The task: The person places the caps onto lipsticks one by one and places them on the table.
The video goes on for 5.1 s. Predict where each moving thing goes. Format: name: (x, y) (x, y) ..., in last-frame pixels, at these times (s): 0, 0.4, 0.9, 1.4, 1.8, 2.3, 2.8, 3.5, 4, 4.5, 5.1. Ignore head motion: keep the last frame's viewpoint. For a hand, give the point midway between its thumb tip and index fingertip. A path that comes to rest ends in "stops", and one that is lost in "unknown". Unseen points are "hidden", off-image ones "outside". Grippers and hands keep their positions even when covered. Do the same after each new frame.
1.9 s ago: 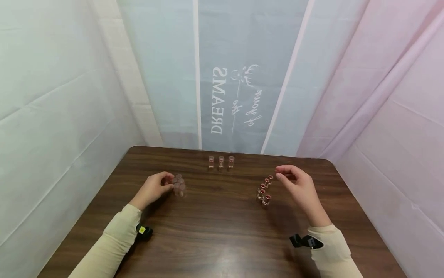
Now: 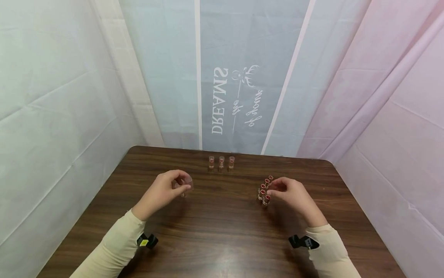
rose-gold lipstick tube: (266, 200) (267, 200) (267, 200) (274, 184) (256, 186) (229, 204) (229, 204) (231, 206) (232, 204) (231, 206) (237, 198)
clear lipstick cap: (189, 182) (192, 185) (195, 187) (195, 187) (196, 189) (197, 190) (202, 192) (231, 195) (231, 197) (230, 198) (239, 191)
left hand: (192, 186) (196, 190) (198, 192) (198, 193) (200, 195) (201, 196) (207, 197) (234, 199) (233, 202) (232, 204) (206, 202)
right hand: (274, 190) (271, 205) (270, 208) (276, 192) (254, 193) (230, 213) (229, 213) (232, 212) (232, 210) (232, 211) (239, 205)

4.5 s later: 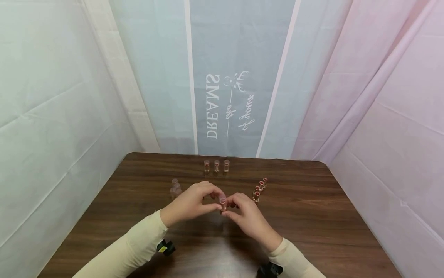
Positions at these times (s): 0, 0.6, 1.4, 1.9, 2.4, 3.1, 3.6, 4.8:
rose-gold lipstick tube: (223, 206) (229, 199) (239, 162) (235, 167) stops
clear lipstick cap: (223, 199) (231, 192) (240, 156) (235, 161) stops
left hand: (224, 205) (200, 204) (196, 204) (199, 208) (199, 209) (201, 211) (201, 211) (192, 198)
right hand: (225, 212) (232, 206) (243, 167) (241, 172) (240, 173) (255, 144) (268, 170) (274, 174)

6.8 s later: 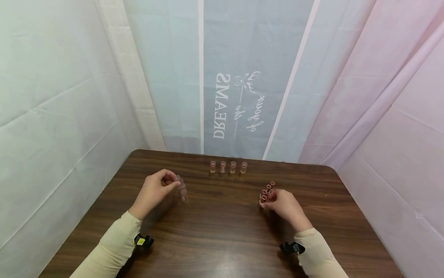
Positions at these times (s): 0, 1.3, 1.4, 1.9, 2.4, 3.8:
rose-gold lipstick tube: (263, 200) (272, 191) (273, 186) (246, 191) (232, 205) (227, 208)
clear lipstick cap: (178, 181) (183, 183) (183, 183) (188, 188) (192, 191) (225, 195)
left hand: (180, 183) (186, 187) (186, 187) (191, 192) (194, 195) (228, 200)
right hand: (269, 206) (277, 200) (277, 194) (248, 201) (235, 215) (229, 215)

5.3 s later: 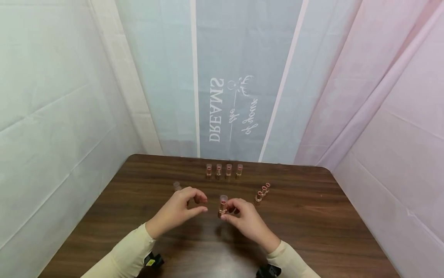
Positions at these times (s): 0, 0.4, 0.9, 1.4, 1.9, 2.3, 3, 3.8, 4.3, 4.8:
rose-gold lipstick tube: (223, 208) (223, 208) (212, 179) (206, 179) stops
clear lipstick cap: (223, 199) (225, 199) (213, 171) (207, 173) stops
left hand: (210, 208) (199, 206) (196, 204) (194, 201) (191, 198) (190, 197) (191, 199) (183, 188) (172, 179) (177, 185)
right hand: (225, 216) (225, 214) (214, 185) (210, 185) (211, 187) (213, 180) (235, 185) (244, 187) (251, 184) (260, 180)

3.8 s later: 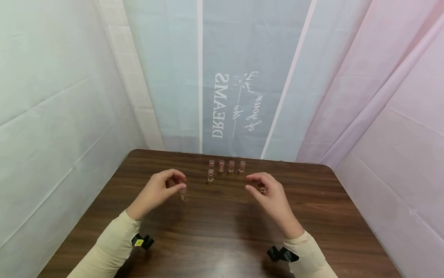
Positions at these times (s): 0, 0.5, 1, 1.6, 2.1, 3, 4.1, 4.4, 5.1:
rose-gold lipstick tube: (262, 191) (262, 191) (262, 191) (262, 191) (262, 191) (261, 193) (249, 186) (229, 200) (225, 204)
clear lipstick cap: (180, 181) (180, 181) (179, 180) (173, 176) (177, 174) (186, 183) (194, 187) (195, 189) (214, 188)
left hand: (187, 185) (175, 175) (180, 181) (175, 176) (179, 174) (191, 185) (197, 190) (198, 191) (217, 188)
right hand: (250, 185) (256, 182) (265, 178) (269, 177) (269, 190) (263, 201) (250, 193) (232, 208) (228, 212)

